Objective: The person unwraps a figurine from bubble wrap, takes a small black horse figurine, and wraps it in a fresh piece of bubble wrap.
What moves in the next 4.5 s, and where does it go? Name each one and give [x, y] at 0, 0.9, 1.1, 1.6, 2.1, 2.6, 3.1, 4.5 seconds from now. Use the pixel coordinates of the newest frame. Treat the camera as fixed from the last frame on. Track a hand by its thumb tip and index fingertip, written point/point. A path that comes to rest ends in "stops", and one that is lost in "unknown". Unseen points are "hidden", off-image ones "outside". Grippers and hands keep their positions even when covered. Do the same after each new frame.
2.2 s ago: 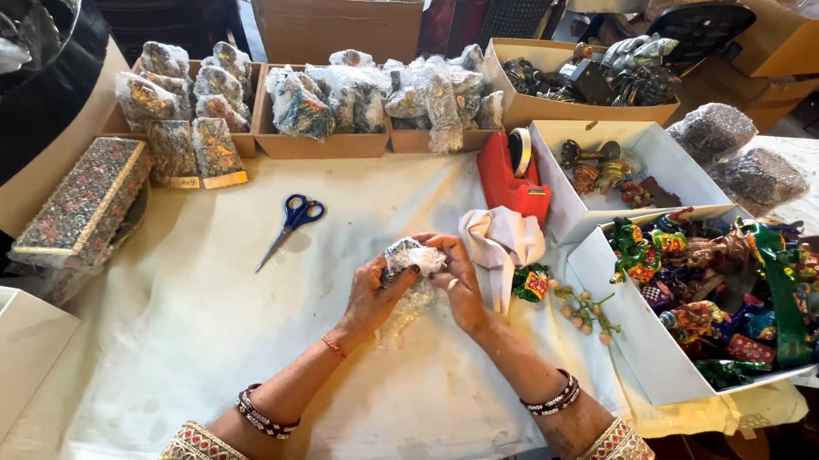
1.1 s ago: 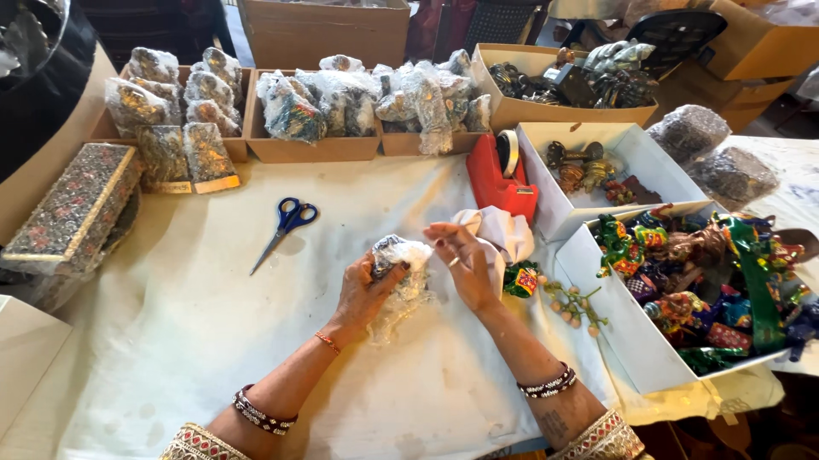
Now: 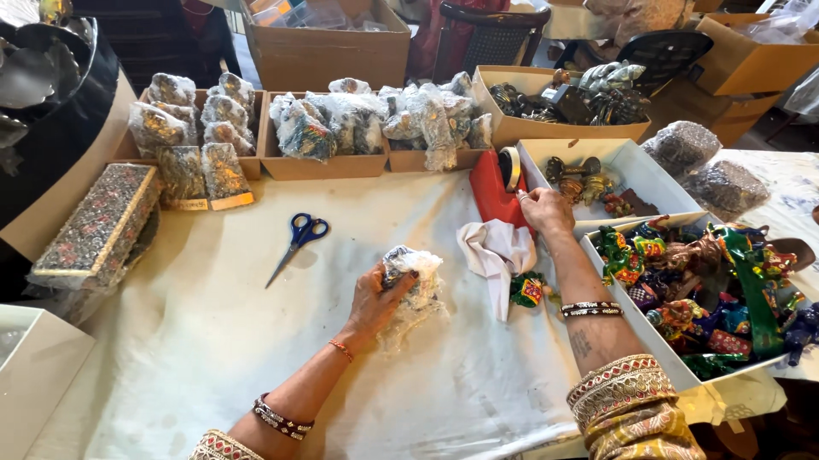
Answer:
bubble-wrapped horse figurine: [411, 287] [412, 287] [411, 287] [412, 286] [412, 288] [408, 284] [405, 285] [411, 267]
strip of clear tape: hidden [528, 193] [528, 210] [537, 220] [431, 259] [424, 261] [422, 266] hidden
left hand: [414, 274]/[412, 271] [414, 275]/[411, 269] [415, 275]/[411, 269] [417, 274]/[414, 269] [416, 275]/[411, 269] [413, 273]/[411, 264] [407, 272]/[407, 266] [384, 262]/[387, 243]
right hand: [519, 192]/[528, 200] [534, 197]/[532, 201] [529, 211]/[528, 215] [538, 222]/[541, 220] [451, 268]/[435, 255] [426, 270]/[434, 255] [427, 271]/[431, 262] [431, 264]/[430, 255]

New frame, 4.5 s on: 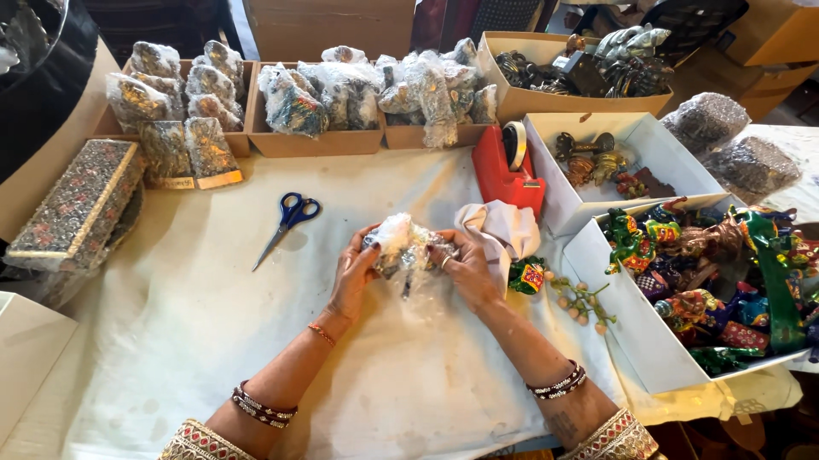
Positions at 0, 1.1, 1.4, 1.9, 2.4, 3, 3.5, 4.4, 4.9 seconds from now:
bubble-wrapped horse figurine: [407, 252] [413, 256] [408, 264] [409, 272] [410, 270] [408, 269] [404, 272] [401, 272] [411, 275]
left hand: [378, 246]/[382, 227] [393, 262]/[398, 234] [388, 251]/[389, 236] [391, 251]/[389, 247] [381, 265]/[388, 240] [391, 254]/[393, 244] [395, 258]/[397, 233] [395, 257]/[400, 245] [399, 263]/[404, 249]
right hand: [428, 249]/[426, 239] [424, 258]/[426, 239] [420, 263]/[421, 251] [415, 271]/[422, 256] [419, 266]/[423, 255] [419, 267]/[421, 253] [417, 267]/[422, 250] [414, 278]/[410, 267] [439, 272]/[425, 261]

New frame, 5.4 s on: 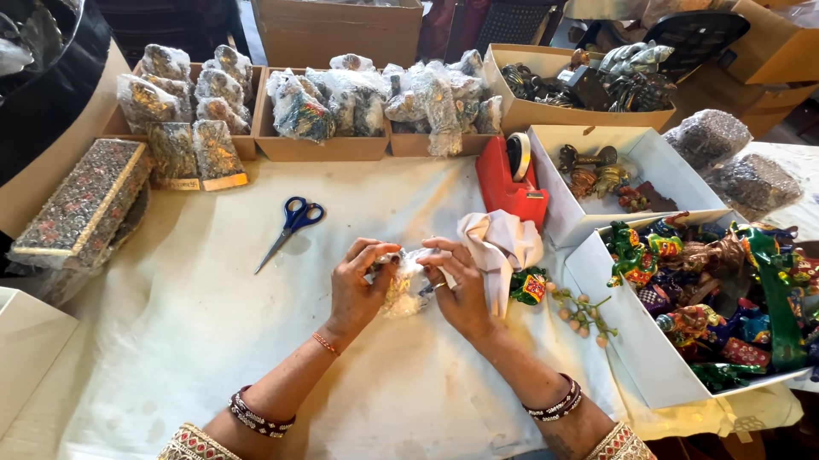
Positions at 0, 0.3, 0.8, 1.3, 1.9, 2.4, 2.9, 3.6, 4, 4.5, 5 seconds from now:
left hand: [390, 262]/[395, 249] [397, 266]/[398, 253] [390, 265]/[390, 242] [405, 264]/[400, 245] [400, 259]/[400, 252] [405, 264]/[403, 254] stops
right hand: [429, 266]/[424, 260] [421, 275]/[419, 265] [422, 276]/[423, 263] [419, 277]/[422, 264] [439, 262]/[439, 245] [424, 272]/[424, 266] [429, 275]/[428, 268] stops

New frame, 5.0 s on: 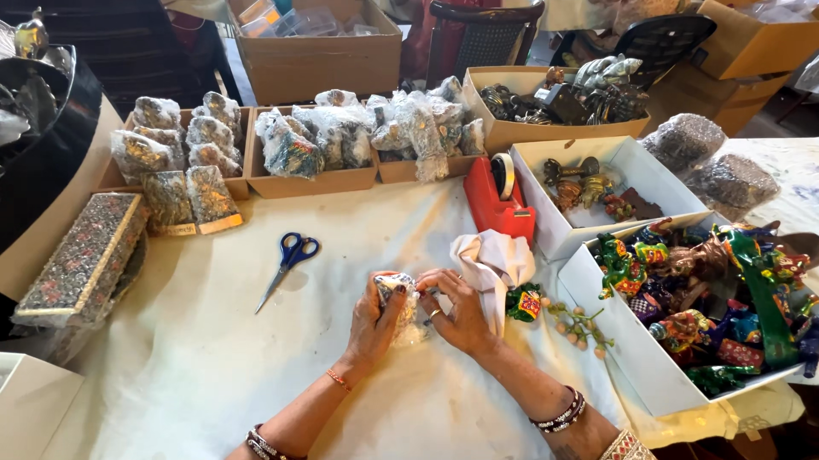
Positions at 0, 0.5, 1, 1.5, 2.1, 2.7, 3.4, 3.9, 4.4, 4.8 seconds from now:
right hand: [424, 297]/[422, 290] [422, 296]/[421, 287] [441, 277]/[434, 271] [425, 296]/[421, 290] [441, 276]/[438, 268] [460, 266]/[454, 264] [539, 326]/[533, 325] [479, 338]/[474, 333] [409, 296]/[405, 286] [498, 265]/[496, 253]

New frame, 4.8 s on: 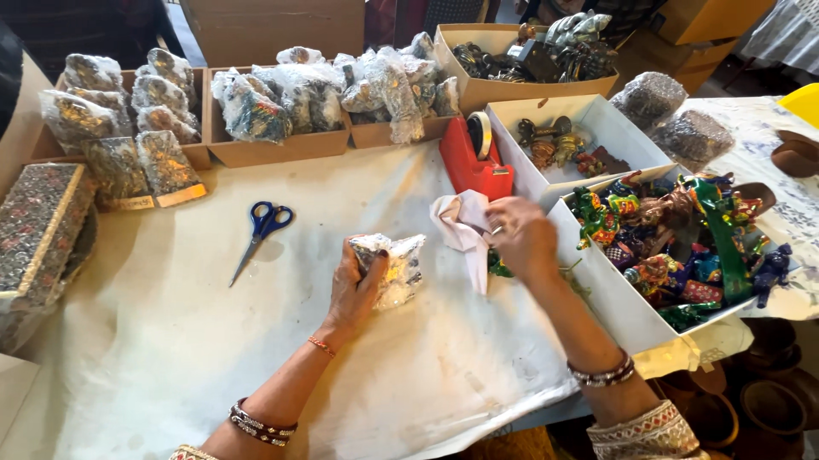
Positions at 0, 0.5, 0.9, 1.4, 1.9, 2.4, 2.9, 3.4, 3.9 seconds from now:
strip of clear tape: hidden hidden hidden [504, 148] [508, 182] [516, 194] [410, 257] [407, 261] [403, 264]
left hand: [383, 255]/[374, 246] [386, 253]/[376, 244] [387, 254]/[375, 245] [389, 254]/[378, 245] [388, 255]/[377, 247] [390, 259]/[378, 249] [406, 276]/[390, 255] [402, 282]/[400, 242] [403, 282]/[397, 261]
right hand: [488, 223]/[485, 211] [502, 153]/[509, 160] [493, 160]/[499, 163] [513, 151]/[511, 157] [511, 186]/[508, 195] [519, 202]/[515, 200] [418, 252]/[420, 268] [416, 257]/[418, 276] [413, 259]/[418, 279]

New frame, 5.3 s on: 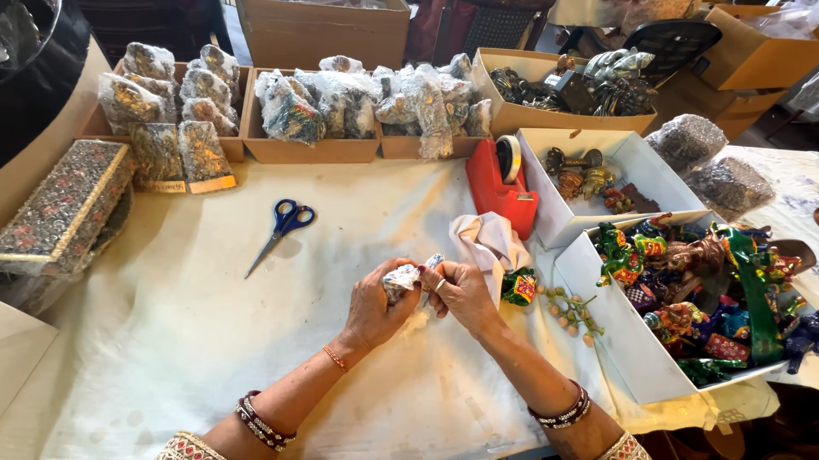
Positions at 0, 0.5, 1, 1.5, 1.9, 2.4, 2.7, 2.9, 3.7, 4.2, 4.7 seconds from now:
bubble-wrapped horse figurine: [409, 282] [398, 280] [401, 281] [401, 280] [406, 283] [411, 281] [400, 267] [397, 267] [418, 246] [414, 255] [387, 238]
left hand: [414, 288]/[412, 268] [394, 268]/[396, 270] [397, 270]/[396, 271] [406, 274]/[401, 252] [418, 294]/[419, 260] [418, 297]/[409, 254] [391, 264]/[384, 244] [384, 261]/[373, 235] [369, 247]/[381, 237] [380, 253]/[380, 252] [352, 231]/[353, 234]
right hand: [426, 268]/[429, 290] [413, 278]/[427, 299] [435, 263]/[440, 253] [433, 264]/[435, 252] [428, 280]/[431, 253] [432, 273]/[426, 255] [449, 265]/[439, 239] [444, 273]/[434, 238] [436, 258]/[445, 238] [445, 254]/[428, 254] [439, 257]/[419, 264]

